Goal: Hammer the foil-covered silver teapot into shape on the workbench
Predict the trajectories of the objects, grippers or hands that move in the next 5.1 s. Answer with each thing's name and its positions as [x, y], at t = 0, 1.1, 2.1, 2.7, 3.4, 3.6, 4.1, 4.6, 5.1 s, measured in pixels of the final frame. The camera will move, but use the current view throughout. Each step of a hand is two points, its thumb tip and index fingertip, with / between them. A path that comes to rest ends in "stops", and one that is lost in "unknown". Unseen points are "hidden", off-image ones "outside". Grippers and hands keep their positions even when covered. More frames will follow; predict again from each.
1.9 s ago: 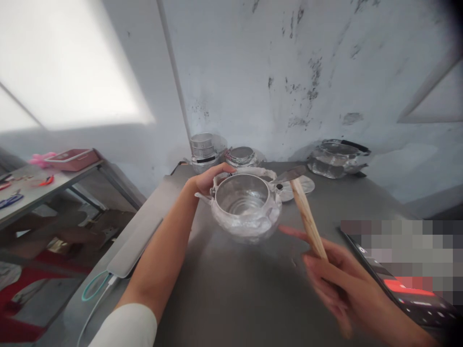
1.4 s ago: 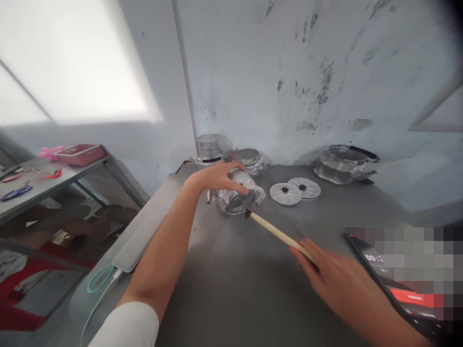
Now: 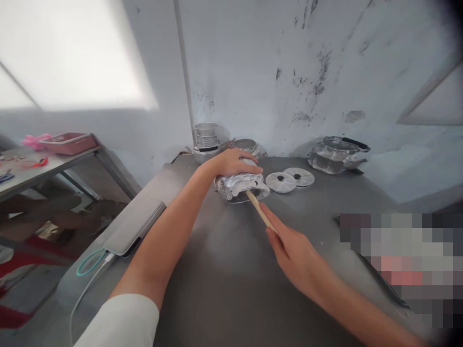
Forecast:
left hand: [262, 171]/[259, 166] [264, 176]/[263, 165] [264, 190]/[261, 165] [264, 190]/[263, 165] [263, 189]/[263, 165] [264, 190]/[262, 165] [264, 191]/[264, 166] stops

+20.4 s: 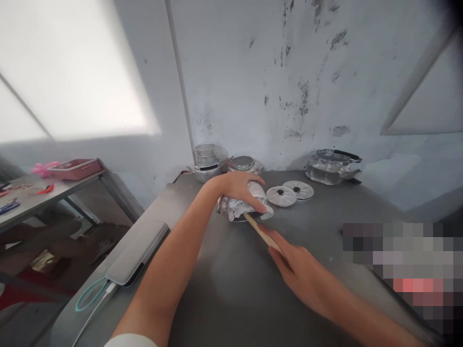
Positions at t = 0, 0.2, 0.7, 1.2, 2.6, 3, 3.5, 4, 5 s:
wooden-handled hammer: [269, 241] [269, 240] [269, 238] [271, 235] [272, 235] [274, 234] [272, 236] [270, 239] [280, 239]
left hand: [266, 211]/[267, 185] [266, 211]/[267, 185] [267, 212]/[267, 185] [266, 211]/[267, 185] [267, 211]/[268, 186] [266, 211]/[268, 185] [267, 211]/[268, 185] [267, 212]/[267, 185] [256, 201]/[260, 179]

